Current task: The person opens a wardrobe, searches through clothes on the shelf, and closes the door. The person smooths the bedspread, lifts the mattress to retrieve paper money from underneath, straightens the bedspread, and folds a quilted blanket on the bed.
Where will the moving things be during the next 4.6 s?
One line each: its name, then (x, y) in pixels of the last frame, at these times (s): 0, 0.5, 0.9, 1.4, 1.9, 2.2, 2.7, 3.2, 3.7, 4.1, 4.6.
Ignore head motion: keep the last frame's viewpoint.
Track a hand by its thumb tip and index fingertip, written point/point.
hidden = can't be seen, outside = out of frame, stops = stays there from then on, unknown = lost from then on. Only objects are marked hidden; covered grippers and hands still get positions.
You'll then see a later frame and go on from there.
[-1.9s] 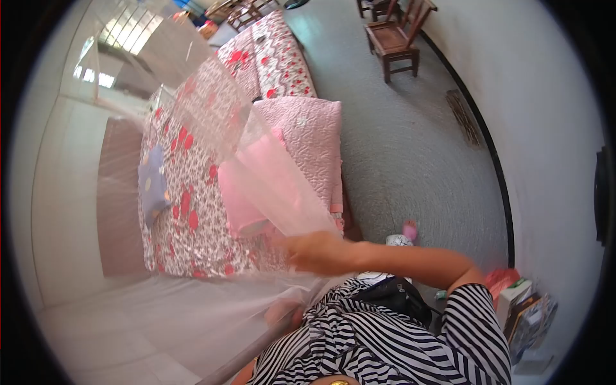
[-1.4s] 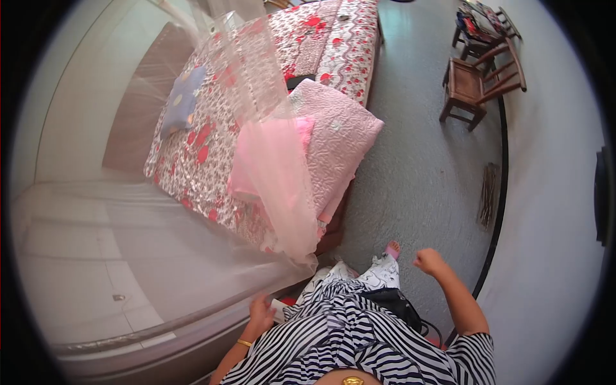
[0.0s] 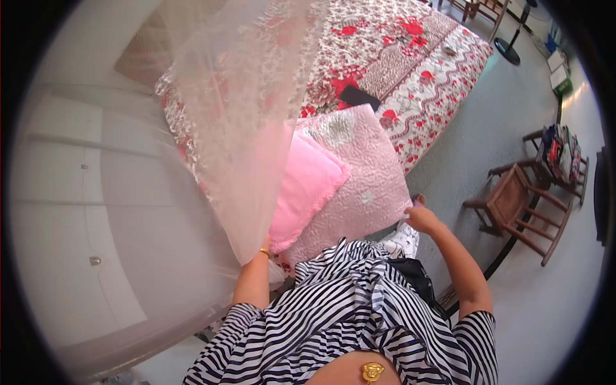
pink fluffy pillow: (300, 188) (388, 129) (424, 139) (396, 98) (416, 57) (427, 30) (449, 31) stops
pink quilted blanket: (358, 178) (358, 178) (358, 178) (358, 178) (358, 178) (358, 178) (358, 178) (322, 200) (325, 202) (328, 198) (293, 107)
black smartphone: (360, 97) (360, 97) (360, 97) (360, 97) (360, 97) (360, 97) (360, 97) (360, 97) (356, 102) (369, 93) (427, 55)
small white packet: (449, 50) (449, 50) (449, 50) (449, 50) (443, 50) (442, 55) (441, 64) stops
sheer pink mosquito net: (236, 164) (268, 181) stops
left hand: (261, 209)/(262, 210) (364, 152)/(368, 146) (421, 142)/(417, 142) (392, 113)/(386, 115) (420, 52)/(414, 64) (437, 9)/(439, 14) (419, 67)/(412, 65) (368, 221)/(369, 245) (363, 234)/(369, 229) (360, 223)/(361, 221) (340, 25)/(340, 28)
right hand: (407, 222)/(406, 216) (426, 136)/(405, 150) (451, 129)/(438, 132) (458, 112)/(446, 104) (445, 56)/(445, 48) (448, 72)/(444, 66) (445, 65)/(438, 54) (423, 90)/(416, 87) (368, 101)/(373, 96) (380, 92)/(383, 93) (439, 59)/(441, 55)

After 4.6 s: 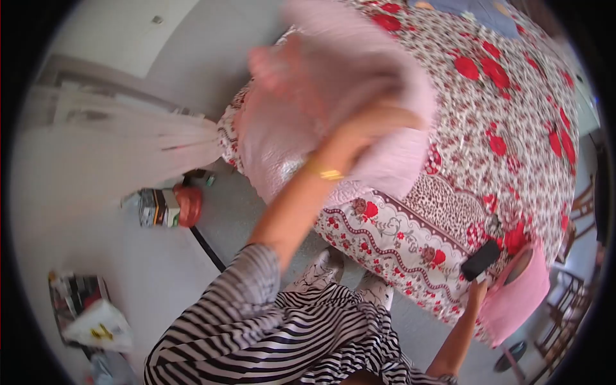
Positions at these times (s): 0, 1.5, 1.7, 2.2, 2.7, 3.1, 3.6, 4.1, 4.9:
pink quilted blanket: (337, 101) (385, 29) (410, 2) (413, 154) (413, 152) (409, 155) (408, 133) (396, 163) (385, 136)
black smartphone: (480, 260) (472, 245) (472, 245) hidden hidden hidden hidden hidden hidden
left hand: (405, 123)/(410, 125) outside outside (298, 171)/(296, 175) (301, 130)/(291, 123) (323, 100)/(313, 91) (325, 53)/(318, 53) (302, 86)/(298, 84) (301, 96)/(294, 89)

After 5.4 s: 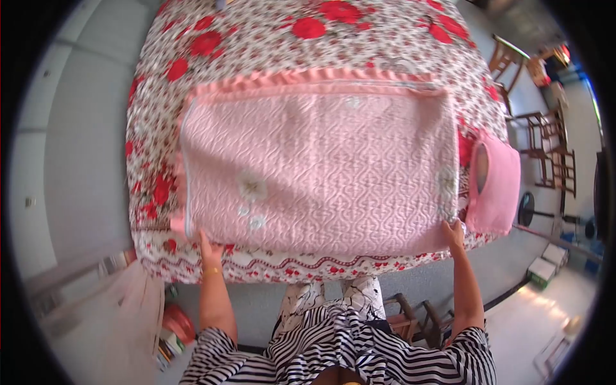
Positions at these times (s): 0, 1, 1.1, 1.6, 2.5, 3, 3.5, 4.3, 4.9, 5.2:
pink quilted blanket: (318, 164) (323, 168) (325, 165) (327, 173) (314, 172) (306, 164) (350, 118) (395, 168) (397, 153) (397, 153)
left hand: (200, 228)/(210, 225) (247, 227)/(251, 229) (243, 227)/(249, 228) (238, 234)/(241, 235) (211, 242)/(218, 239) (199, 230)/(198, 222) (407, 225)/(406, 198) (332, 241)/(335, 230) (189, 237)/(180, 228) (168, 216)/(159, 213)
right hand: (444, 222)/(452, 221) (451, 153)/(453, 156) (448, 153)/(452, 157) (448, 164)/(453, 165) (452, 222)/(464, 221) (326, 218)/(332, 191) (425, 200)/(409, 192) (462, 199)/(466, 189) (269, 204)/(275, 188) (269, 204)/(273, 187)

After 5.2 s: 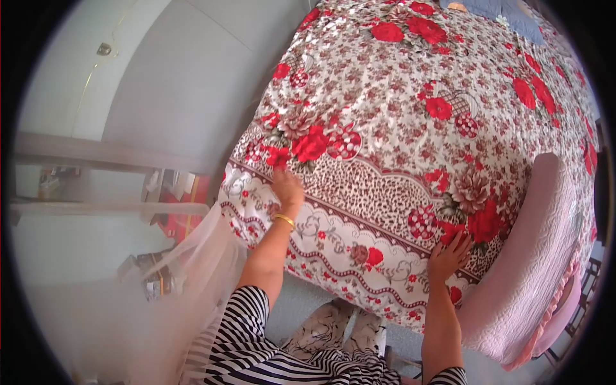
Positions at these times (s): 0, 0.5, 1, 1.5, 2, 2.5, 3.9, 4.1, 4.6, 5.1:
left hand: (303, 179)/(291, 168) (334, 125)/(321, 110) (320, 119)/(305, 106) (320, 121)/(307, 111) (322, 124)/(309, 115) (322, 125)/(310, 120) (322, 125)/(310, 119) (322, 123)/(310, 117) (322, 124)/(309, 113) (319, 110)/(313, 95)
right hand: (444, 244)/(463, 231) (444, 242)/(463, 230) (479, 189)/(494, 190) (326, 44)/(337, 35) (340, 17)/(348, 12) (346, 10)/(352, 11) (392, 36)/(406, 32) (342, 42)/(358, 35) (357, 83)/(366, 71) (387, 119)/(401, 106)

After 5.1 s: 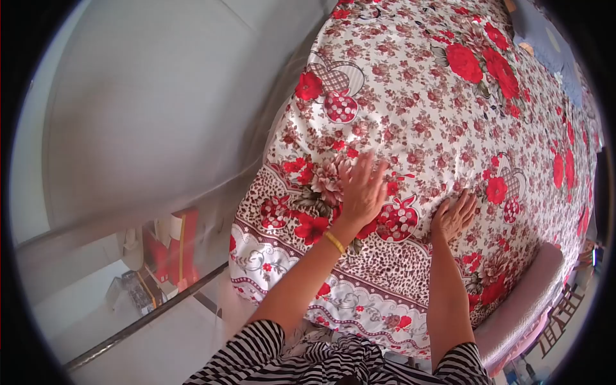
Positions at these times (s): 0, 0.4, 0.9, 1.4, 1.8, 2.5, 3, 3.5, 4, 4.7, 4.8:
sheer pink mosquito net: (217, 221) (217, 221) (217, 221) (217, 221) (217, 221) (217, 221) (283, 222) (286, 248) (252, 280) (213, 274) (213, 274)
red floral bedspread: (419, 154) (419, 154) (419, 154) (422, 157) (404, 177) (409, 179) (441, 169) (472, 171) (454, 185) (395, 204) (396, 204)
thin beige mattress: hidden hidden hidden hidden hidden hidden (286, 245) (313, 263) hidden hidden hidden
left hand: (381, 181)/(377, 156) (282, 139)/(264, 130) (297, 162)/(282, 155) (278, 184)/(272, 179) (248, 217)/(240, 209) (243, 244)/(252, 241) (257, 270)/(259, 256) (284, 289)/(283, 278) (303, 286)/(309, 277) (238, 291)/(238, 288) (236, 285)/(238, 285)
right hand: (450, 199)/(469, 189) (450, 198)/(468, 190) (448, 198)/(466, 189) (446, 198)/(465, 187) (446, 197)/(465, 187) (265, 246)/(240, 225) (300, 281)/(290, 277) (333, 315)/(320, 315) (288, 301)/(276, 297) (273, 276)/(269, 256) (268, 277)/(265, 257)

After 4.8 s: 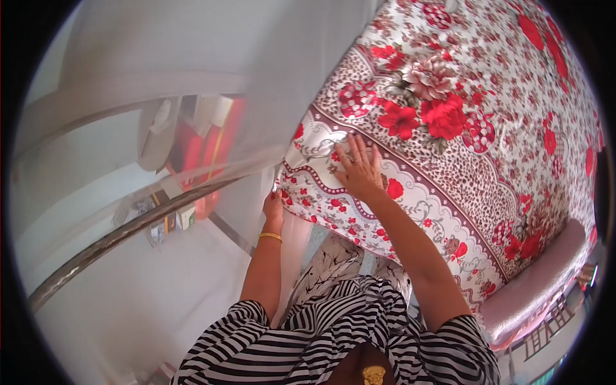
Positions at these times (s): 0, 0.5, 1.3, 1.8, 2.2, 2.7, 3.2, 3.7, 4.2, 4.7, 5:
sheer pink mosquito net: (260, 168) (260, 168) (334, 181) (316, 144) (310, 157) stops
red floral bedspread: (448, 140) (452, 147) (542, 168) (545, 169) (557, 164) (569, 183) (580, 204) (582, 210) (578, 217) (529, 188) (494, 165)
thin beige mattress: hidden hidden (446, 206) (446, 201) (462, 201) (484, 207) (499, 213) (504, 218) (503, 219) hidden hidden
folded pink banknotes: (386, 157) (386, 157) (386, 157) (386, 157) (389, 150) (393, 157) (421, 146) (448, 160) (457, 139) hidden hidden
green banknote: hidden hidden hidden hidden (422, 209) (422, 209) (422, 209) (422, 209) (436, 204) hidden hidden
left hand: (284, 186)/(284, 187) (310, 201)/(300, 196) (374, 207)/(379, 192) (308, 146)/(299, 132) (380, 159)/(373, 146) (394, 164)/(382, 165) (421, 157)/(418, 155) (444, 171)/(438, 162) (425, 209)/(418, 203) (406, 180)/(410, 173) (291, 173)/(294, 153)
right hand: (338, 170)/(340, 143) (357, 199)/(367, 175) (497, 281)/(504, 260) (497, 286)/(506, 262) (508, 299)/(518, 277) (528, 309)/(541, 286) (535, 335)/(541, 319) (538, 337)/(546, 322) (545, 326)/(555, 310) (437, 322)/(460, 289) (335, 231)/(351, 192)

